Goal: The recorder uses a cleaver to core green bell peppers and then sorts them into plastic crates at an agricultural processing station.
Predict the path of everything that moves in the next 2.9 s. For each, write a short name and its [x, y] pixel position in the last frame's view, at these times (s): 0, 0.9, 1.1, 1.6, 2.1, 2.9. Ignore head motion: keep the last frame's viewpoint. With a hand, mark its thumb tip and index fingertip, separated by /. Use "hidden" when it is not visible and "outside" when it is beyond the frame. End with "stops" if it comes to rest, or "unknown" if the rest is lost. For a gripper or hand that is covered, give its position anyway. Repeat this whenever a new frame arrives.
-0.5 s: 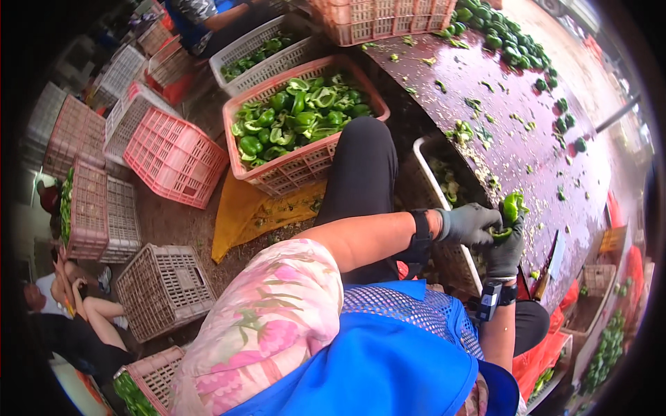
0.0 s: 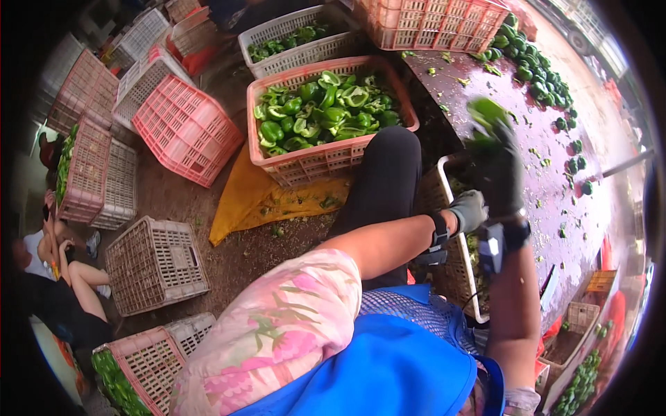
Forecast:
pile of pepper cores and scraps: [494, 161] [494, 161] [500, 166] [514, 224] stops
long light-green pepper piece: [491, 70] [491, 70] [491, 70] [491, 70] [491, 70] [456, 74]
left hand: [489, 212]/[485, 210] [466, 112]/[455, 92] [497, 156]/[499, 139] [471, 92]/[464, 82] [501, 72]/[497, 61] [461, 77]/[454, 76]
right hand: [488, 144]/[492, 120] [514, 253]/[529, 245] [503, 240]/[516, 226] [522, 249]/[528, 242] [530, 257]/[535, 247] [553, 163]/[560, 161]

